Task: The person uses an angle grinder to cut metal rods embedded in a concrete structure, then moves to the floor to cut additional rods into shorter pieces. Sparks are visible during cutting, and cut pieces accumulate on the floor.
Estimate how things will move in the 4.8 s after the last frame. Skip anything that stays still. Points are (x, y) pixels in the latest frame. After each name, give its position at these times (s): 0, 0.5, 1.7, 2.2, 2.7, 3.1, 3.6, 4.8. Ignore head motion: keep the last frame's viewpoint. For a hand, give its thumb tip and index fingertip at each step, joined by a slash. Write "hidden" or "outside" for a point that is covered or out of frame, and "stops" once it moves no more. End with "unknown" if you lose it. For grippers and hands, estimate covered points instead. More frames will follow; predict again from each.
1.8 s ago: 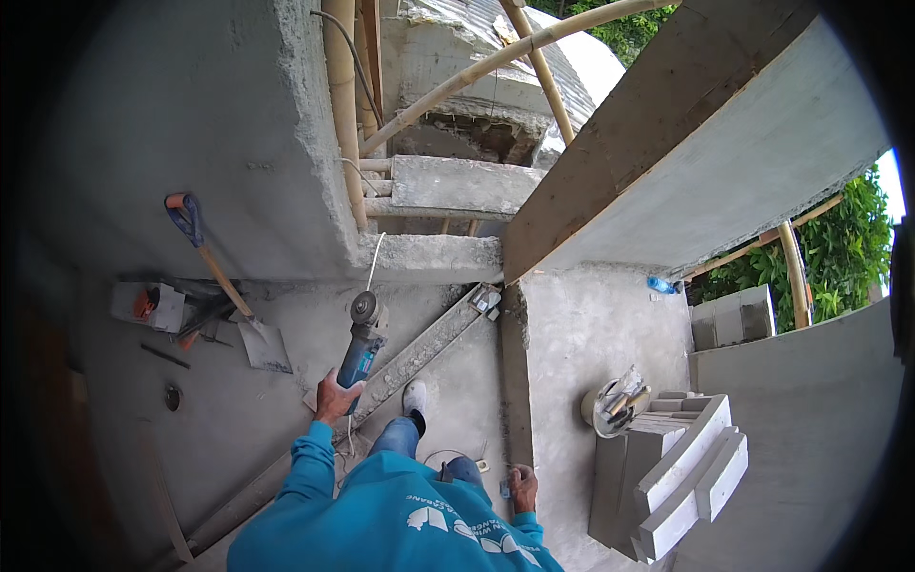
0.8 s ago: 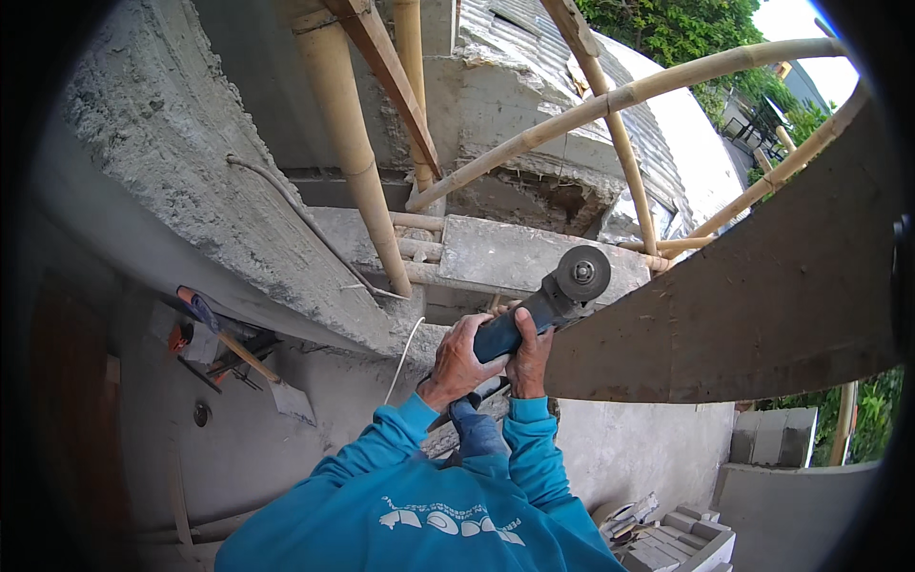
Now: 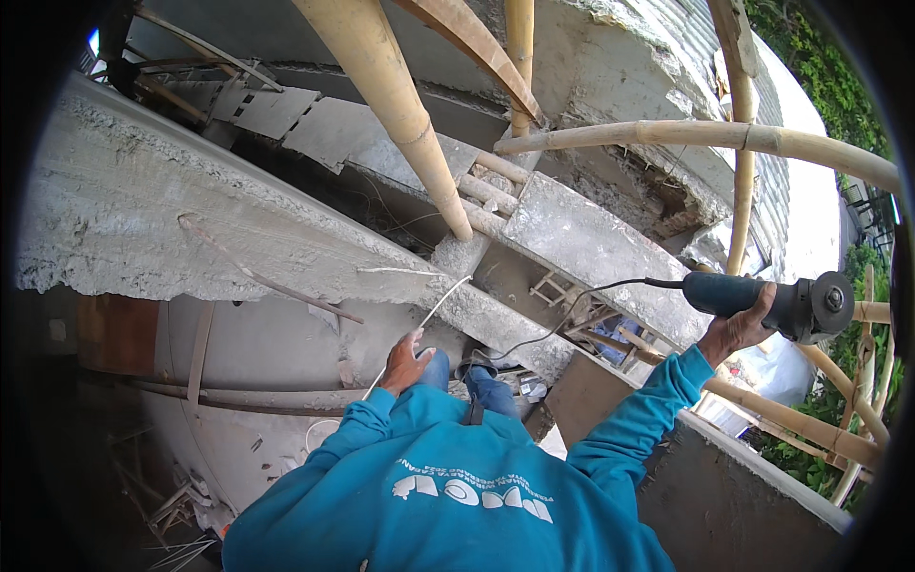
blue angle grinder: (768, 302) (743, 311) (699, 238) (739, 268) (739, 299) (693, 273) (671, 245) (668, 222)
bent rusty rebar rod: hidden hidden outside outside outside outside outside (658, 66)
left hand: (433, 352)/(420, 329) (495, 345)/(496, 322) (664, 231)/(671, 232) (703, 254)/(714, 263) (707, 291)/(714, 293) (667, 263)/(669, 265) (649, 250)/(647, 246) (677, 169)/(672, 165)
right hand: (770, 287)/(778, 289) (740, 293)/(753, 297) (716, 253)/(705, 251) (756, 284)/(745, 276) (754, 311)/(743, 299) (704, 290)/(694, 271) (682, 258)/(671, 243) (663, 217)/(672, 229)

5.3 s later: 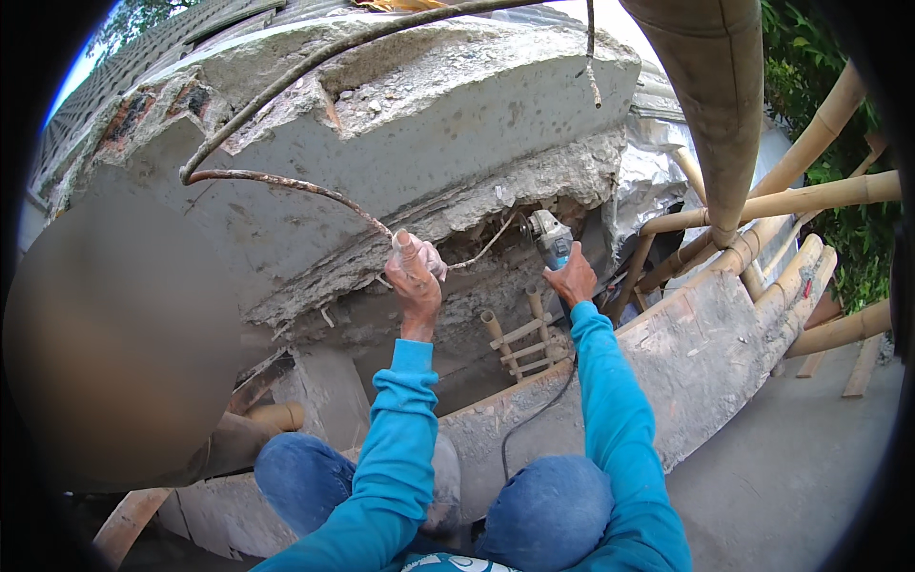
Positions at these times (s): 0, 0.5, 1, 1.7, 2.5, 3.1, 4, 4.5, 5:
blue angle grinder: (555, 249) (551, 242) (551, 239) (549, 237) (549, 239) (548, 239) (557, 249) (582, 279) (613, 346)
bent rusty rebar rod: (186, 177) (180, 167) (176, 181) (177, 187) (178, 190) (174, 195) (179, 217) (235, 343) (363, 470)
left hand: (399, 234)/(418, 261) (397, 228)/(417, 260) (393, 232)/(414, 262) (394, 233)/(414, 263) (394, 233)/(413, 262) (388, 234)/(409, 262) (371, 241)/(392, 266) (389, 293)/(411, 307) (439, 347)/(458, 350)
right hand: (546, 269)/(571, 253) (541, 262)/(566, 246) (540, 261)/(564, 244) (538, 260)/(563, 243) (539, 262)/(564, 245) (538, 262)/(563, 245) (546, 271)/(573, 255) (568, 285)/(603, 275) (599, 343)/(628, 332)

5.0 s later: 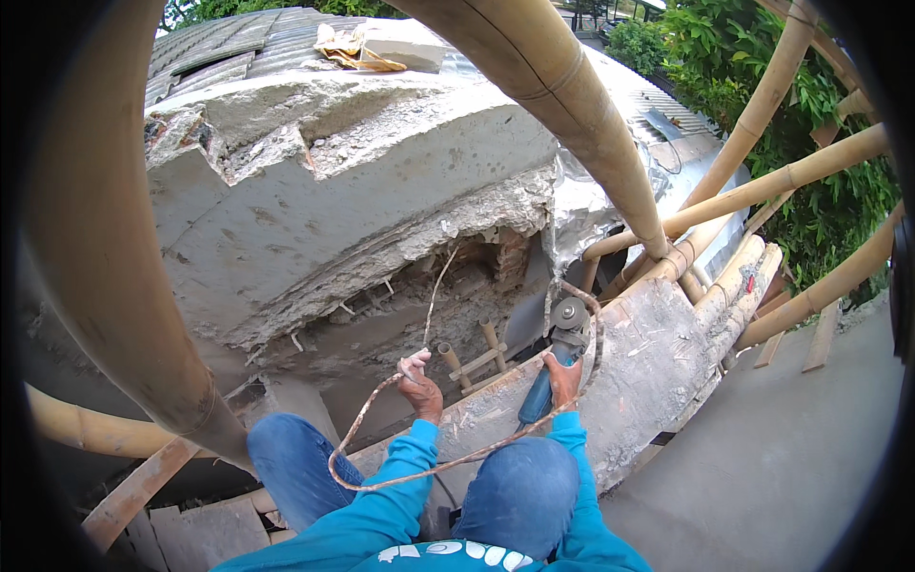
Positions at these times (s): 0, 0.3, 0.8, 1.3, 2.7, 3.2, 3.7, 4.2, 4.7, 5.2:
blue angle grinder: (559, 355) (595, 379) (603, 392) (599, 396) (620, 427) (629, 445) (674, 490) outside outside hidden
bent rusty rebar rod: (337, 475) (304, 450) (292, 438) (358, 438) (291, 280) (174, 202) (436, 177) (426, 186) (365, 273) (430, 285)
left hand: (401, 359)/(417, 363) (391, 349)/(406, 352) (388, 345)/(404, 352) (428, 342)/(436, 348) (410, 340)/(431, 354) (376, 266)/(405, 306) (459, 165)/(468, 207) (437, 171)/(445, 218) (397, 184)/(398, 213) (508, 230)/(514, 246)
right hand: (545, 352)/(573, 343) (586, 369)/(602, 364) (628, 391)/(605, 382) (629, 391)/(595, 392) (641, 419)/(617, 409) (646, 437)/(624, 433) (695, 481)/(677, 475) outside/(621, 564) outside unknown

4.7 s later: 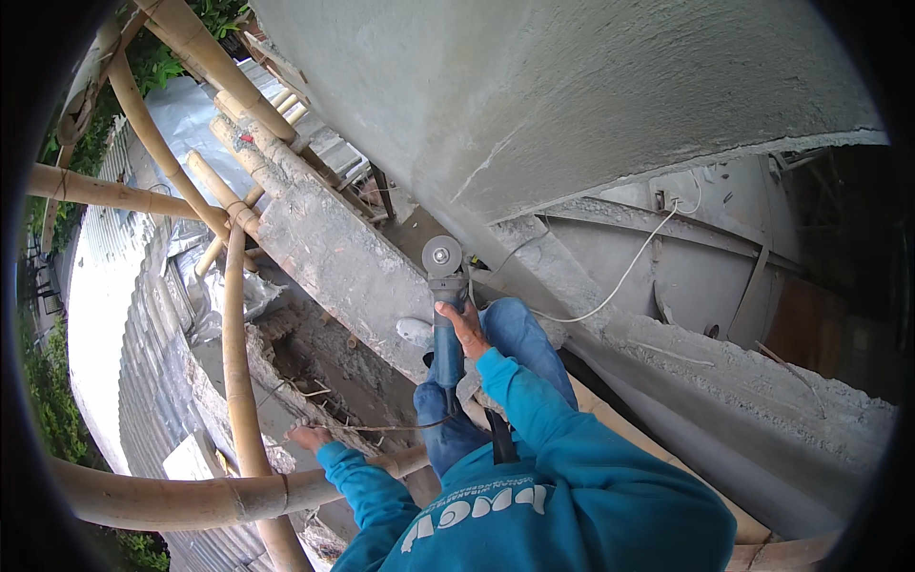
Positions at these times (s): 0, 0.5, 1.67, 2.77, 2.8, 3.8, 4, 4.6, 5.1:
blue angle grinder: (448, 315) (544, 331) (686, 309) (675, 311) (673, 308) (677, 286) (687, 271) (701, 256) (748, 235)
bent rusty rebar rod: (322, 428) (313, 400) (640, 289) (566, 234) (564, 229) (648, 219) (671, 198) (698, 154) (665, 98)
left hand: (283, 431)/(293, 425) (277, 378)/(282, 373) (623, 282)/(637, 279) (564, 229)/(569, 223) (560, 230)/(566, 224) (644, 218)/(650, 218) (668, 196)/(672, 197) (698, 148)/(699, 154) (655, 92)/(658, 94)
right hand: (438, 306)/(442, 296) (541, 328)/(535, 317) (697, 305)/(678, 299) (697, 305)/(676, 293) (695, 305)/(674, 293) (695, 284)/(674, 273) (700, 267)/(681, 257) (715, 248)/(698, 240) (760, 236)/(743, 220)

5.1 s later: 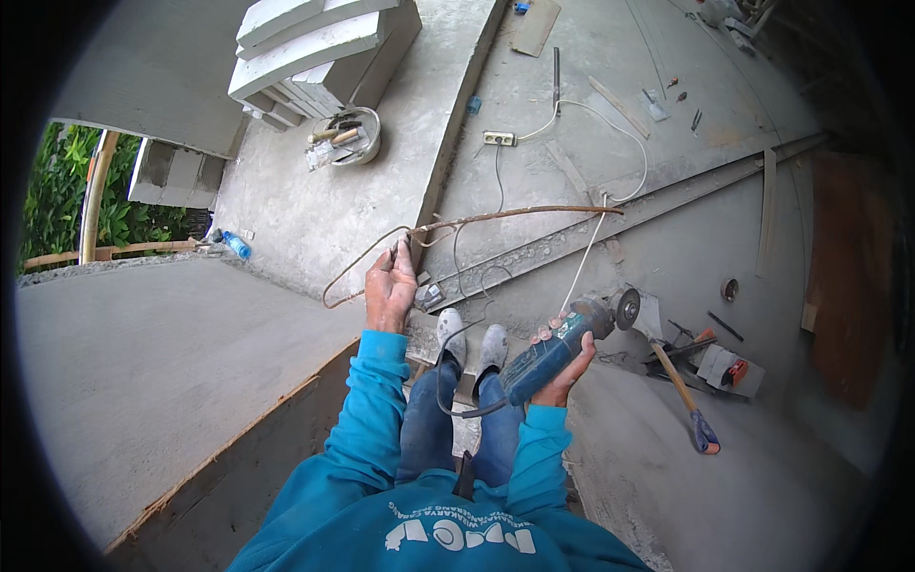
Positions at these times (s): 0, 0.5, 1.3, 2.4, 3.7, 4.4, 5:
blue angle grinder: (566, 345) (647, 303) (675, 301) (704, 144) (722, 127) (715, 97) (679, 48)
bent rusty rebar rod: (406, 233) (388, 210) (447, 148) (431, 26) outside outside (632, 18)
left hand: (384, 249)/(394, 239) (375, 219)/(386, 210) (494, 124)/(497, 123) outside/(459, 7) outside outside/(653, 2) (656, 34)/(654, 38)
right hand: (592, 334)/(567, 315) (671, 297)/(651, 281) (693, 300)/(674, 288) (723, 144)/(712, 139) (734, 132)/(721, 126) (730, 107)/(718, 102) (690, 53)/(678, 55)

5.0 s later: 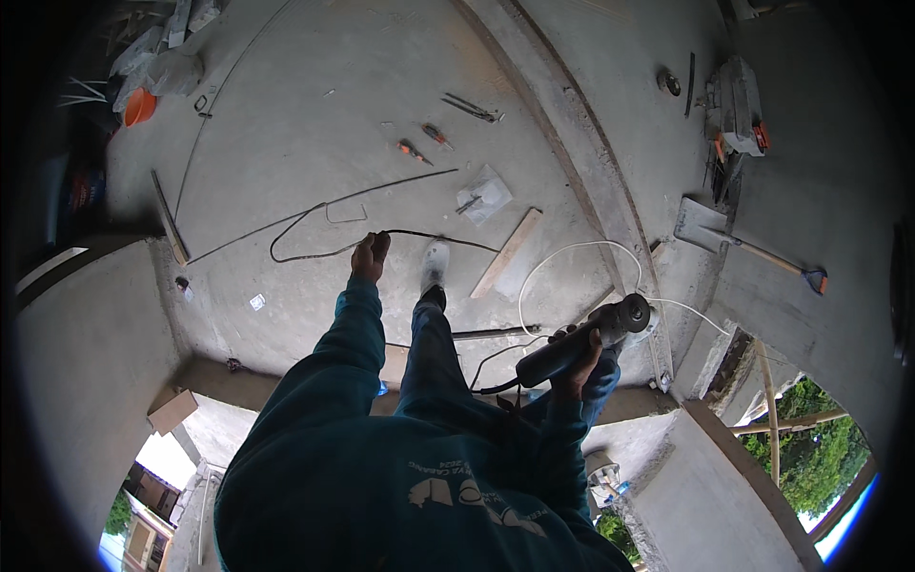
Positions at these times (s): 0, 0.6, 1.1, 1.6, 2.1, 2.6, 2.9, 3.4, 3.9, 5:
blue angle grinder: (583, 340) (601, 328) (584, 340) (552, 371) (509, 286) (499, 269) (498, 263) (495, 262) (495, 265) (506, 271)
bent rusty rebar rod: (322, 255) (314, 197) (384, 217) (384, 217) (379, 216) (362, 210) stops
left hand: (369, 234)/(374, 232) (400, 203)/(405, 200) (446, 292)/(443, 287) (437, 256)/(433, 242) (441, 225)/(450, 219) (436, 217)/(436, 205) (479, 279)/(479, 265) (482, 292)/(486, 283) (479, 294)/(485, 286) (461, 227)/(460, 221)
right hand: (600, 332)/(578, 326) (618, 320)/(606, 311) (593, 334)/(578, 328) (559, 366)/(547, 368) (526, 285)/(504, 282) (517, 269)/(496, 262) (517, 265)/(495, 257) (514, 264)/(497, 253) (517, 266)/(498, 257) (501, 269)/(507, 266)

